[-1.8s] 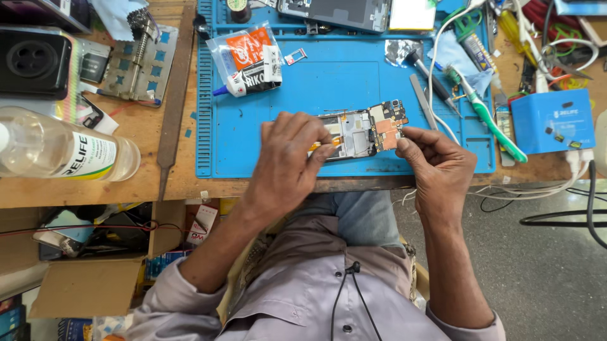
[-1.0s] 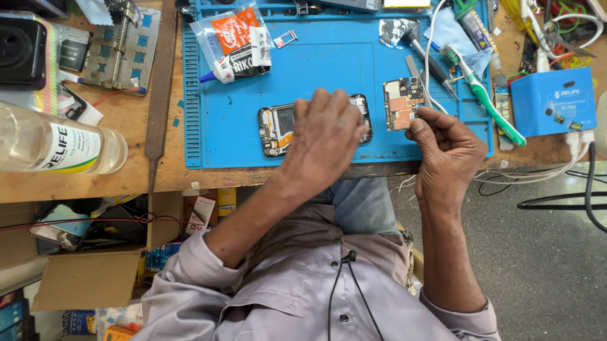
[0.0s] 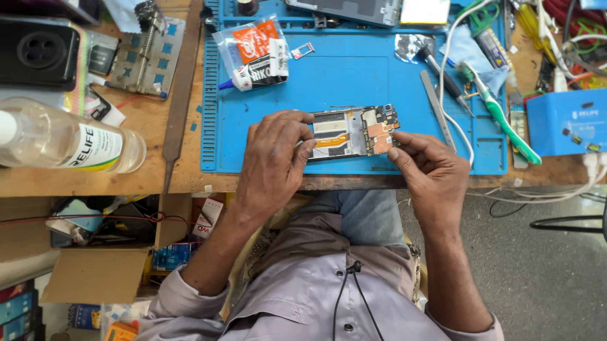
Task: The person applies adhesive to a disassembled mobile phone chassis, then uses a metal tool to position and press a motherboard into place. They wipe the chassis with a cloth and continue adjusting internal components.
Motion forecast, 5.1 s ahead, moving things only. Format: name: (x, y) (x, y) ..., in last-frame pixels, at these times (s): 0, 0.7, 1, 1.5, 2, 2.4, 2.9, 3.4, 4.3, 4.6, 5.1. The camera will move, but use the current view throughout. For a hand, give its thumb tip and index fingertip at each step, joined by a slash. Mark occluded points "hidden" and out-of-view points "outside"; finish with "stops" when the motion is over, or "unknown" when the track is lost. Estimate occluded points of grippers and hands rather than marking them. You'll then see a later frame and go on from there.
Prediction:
phone motherboard with copper shield: (380, 129) (372, 130) (371, 130) (370, 131) (388, 123) (420, 141) (410, 141) (404, 138) (439, 237) (411, 122) (400, 124)
left hand: (313, 141)/(306, 136) (317, 147)/(311, 145) (316, 148)/(310, 144) (318, 148)/(310, 145) (317, 148)/(310, 144) (317, 148)/(311, 145) (316, 150)/(311, 143) (317, 152)/(312, 148) (349, 220)/(343, 191) (361, 170)/(358, 144) (354, 145)/(346, 141)
right hand: (390, 152)/(397, 135) (382, 152)/(388, 135) (379, 153)/(391, 126) (376, 154)/(388, 128) (402, 145)/(419, 123) (438, 153)/(442, 153) (424, 160)/(428, 160) (418, 152)/(421, 151) (498, 233)/(515, 237) (427, 142)/(436, 131) (415, 145)/(425, 132)

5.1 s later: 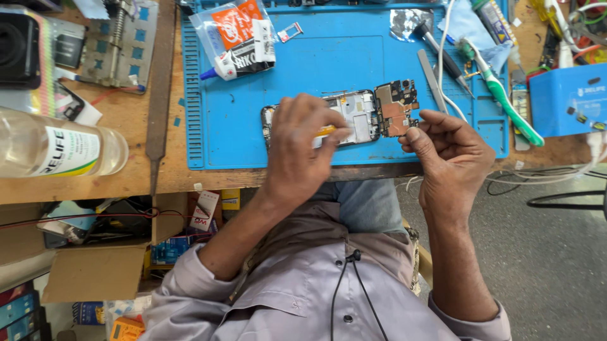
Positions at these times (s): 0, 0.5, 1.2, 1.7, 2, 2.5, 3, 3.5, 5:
open phone chassis with orange flex cable: (322, 120) (317, 125) (321, 124) (325, 122) (325, 121) (321, 121) (322, 121) (323, 121) (353, 116)
phone motherboard with copper shield: (396, 108) (368, 114) (369, 116) (367, 116) (365, 118) (364, 115) (365, 114) (361, 115) (366, 73)
left hand: (349, 133)/(340, 128) (315, 132)/(307, 126) (317, 135)/(309, 129) (319, 137)/(313, 129) (348, 153)/(345, 108) (339, 152)/(325, 99) (339, 152)/(326, 99) (345, 159)/(347, 107) (346, 54)/(363, 44)
right hand: (412, 129)/(423, 115) (383, 134)/(388, 126) (381, 135)/(387, 123) (378, 137)/(389, 113) (375, 138)/(386, 113) (379, 134)/(385, 108) (381, 133)/(387, 107) (375, 133)/(381, 106) (435, 79)/(438, 65)

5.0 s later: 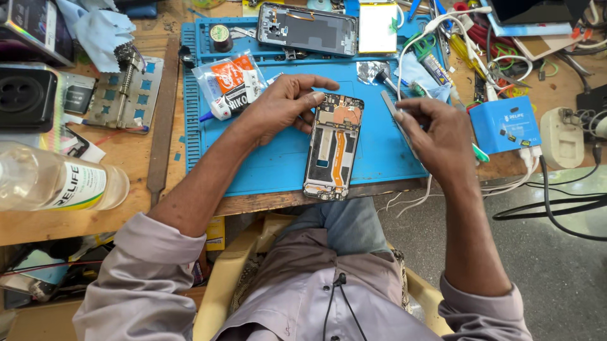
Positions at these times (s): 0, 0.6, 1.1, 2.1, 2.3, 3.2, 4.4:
open phone chassis with orange flex cable: (333, 148) (332, 155) (331, 155) (329, 159) (330, 157) (329, 162) (330, 168)
phone motherboard with copper shield: (340, 112) (339, 119) (336, 120) (330, 122) (329, 121) (330, 126) (328, 131)
left hand: (323, 97)/(335, 89) (327, 114)/(333, 101) (323, 114)/(331, 100) (333, 122)/(335, 111) (333, 121)/(333, 109) (336, 129)/(341, 118) (346, 132)/(340, 126)
right hand: (397, 115)/(398, 104) (374, 138)/(376, 122) (356, 116)/(351, 109) (360, 135)/(353, 120) (355, 147)/(352, 125) (352, 143)/(351, 136) (353, 141)/(348, 138)

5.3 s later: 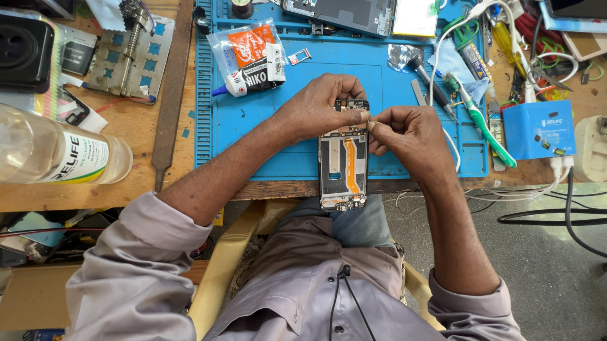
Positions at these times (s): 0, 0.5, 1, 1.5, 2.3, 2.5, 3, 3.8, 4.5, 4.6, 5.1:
open phone chassis with orange flex cable: (343, 157) (344, 157) (344, 157) (345, 158) (344, 160) (344, 159) (345, 161) (346, 164) (351, 167) stops
phone motherboard with copper shield: (346, 117) (349, 121) (348, 121) (349, 121) (350, 122) (350, 121) (351, 124) (352, 127) stops
left hand: (368, 118)/(360, 113) (365, 105)/(361, 114) (361, 112)/(359, 114) (363, 114)/(361, 114) (362, 117)/(362, 114) (362, 117)/(362, 114) (361, 120)/(362, 115) (361, 123)/(362, 115) (364, 127)/(364, 116) stops
right hand: (371, 126)/(367, 128) (376, 131)/(370, 131) (374, 128)/(369, 131) (374, 124)/(371, 133) (374, 123)/(372, 134) (377, 118)/(371, 123) (374, 116)/(374, 122) (375, 118)/(374, 126) (378, 118)/(379, 117) (378, 119)/(379, 118) (381, 114)/(380, 115)

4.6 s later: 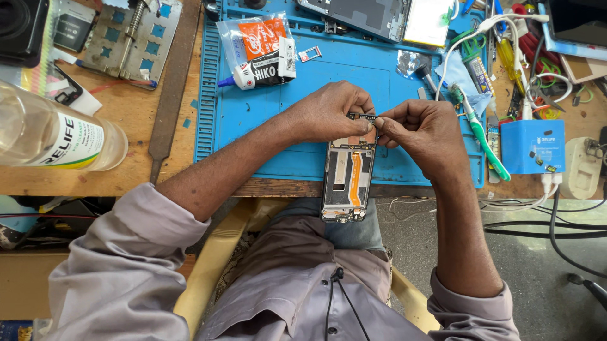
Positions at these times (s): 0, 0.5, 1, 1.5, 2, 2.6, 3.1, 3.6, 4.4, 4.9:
open phone chassis with orange flex cable: (349, 169) (350, 168) (311, 148) (315, 145) (316, 134) (316, 131) (316, 131) (317, 130) (316, 128) (325, 126)
phone motherboard with copper shield: (355, 132) (356, 131) (344, 121) (348, 126) (350, 129) (351, 130) (351, 128) (351, 127) (351, 127) (361, 121)
metal tweezers: (422, 94) (422, 94) (424, 124) (483, 139) (433, 179) (425, 178) (423, 178) (428, 177) (422, 177) (416, 163)
left hand: (366, 130)/(364, 121) (369, 128)/(368, 115) (356, 129)/(351, 115) (357, 136)/(358, 103) (332, 156)/(352, 142) (333, 155)/(356, 145) (335, 156)/(356, 145) (335, 157)/(357, 147) (334, 155)/(355, 146) (343, 149)/(358, 88)
right hand: (379, 123)/(380, 122) (383, 118)/(381, 119) (423, 159)/(434, 138) (458, 169)/(459, 150) (392, 161)/(394, 151) (382, 160)/(386, 151) (383, 159)/(385, 149) (386, 157)/(389, 149) (381, 158)/(383, 150) (398, 137)/(402, 120)

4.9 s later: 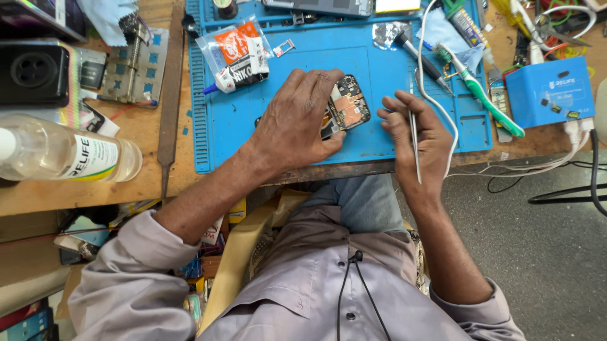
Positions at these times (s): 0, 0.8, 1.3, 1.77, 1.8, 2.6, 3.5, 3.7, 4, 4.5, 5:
open phone chassis with orange flex cable: (316, 115) (342, 148) (347, 145) (346, 147) (346, 148) (351, 141) (358, 103) (356, 106) (357, 112) (362, 116) (355, 106)
phone motherboard with copper shield: (350, 103) (355, 113) (352, 106) (345, 109) (345, 109) (348, 105) (326, 90) (322, 99) (324, 110) (324, 114) (318, 111)
metal tweezers: (414, 135) (418, 109) (415, 109) (406, 107) (405, 106) (399, 110) (398, 144) (406, 139) (408, 140) (434, 141) (471, 85)
left hand: (339, 134)/(340, 71) (341, 92)/(345, 100) (335, 90)/(343, 95) (344, 105)/(345, 102) (346, 107)/(346, 103) (349, 104)/(347, 98) (317, 76)/(332, 74) (322, 135)/(316, 86) (330, 123)/(328, 111) (323, 124)/(324, 114) (319, 127)/(317, 119)
right hand: (394, 113)/(397, 95) (374, 105)/(374, 89) (370, 109)/(374, 85) (362, 114)/(365, 85) (362, 113)/(364, 84) (352, 122)/(359, 82) (382, 129)/(375, 117) (391, 125)/(386, 116) (391, 126)/(387, 120) (405, 118)/(418, 101) (459, 95)/(482, 104)

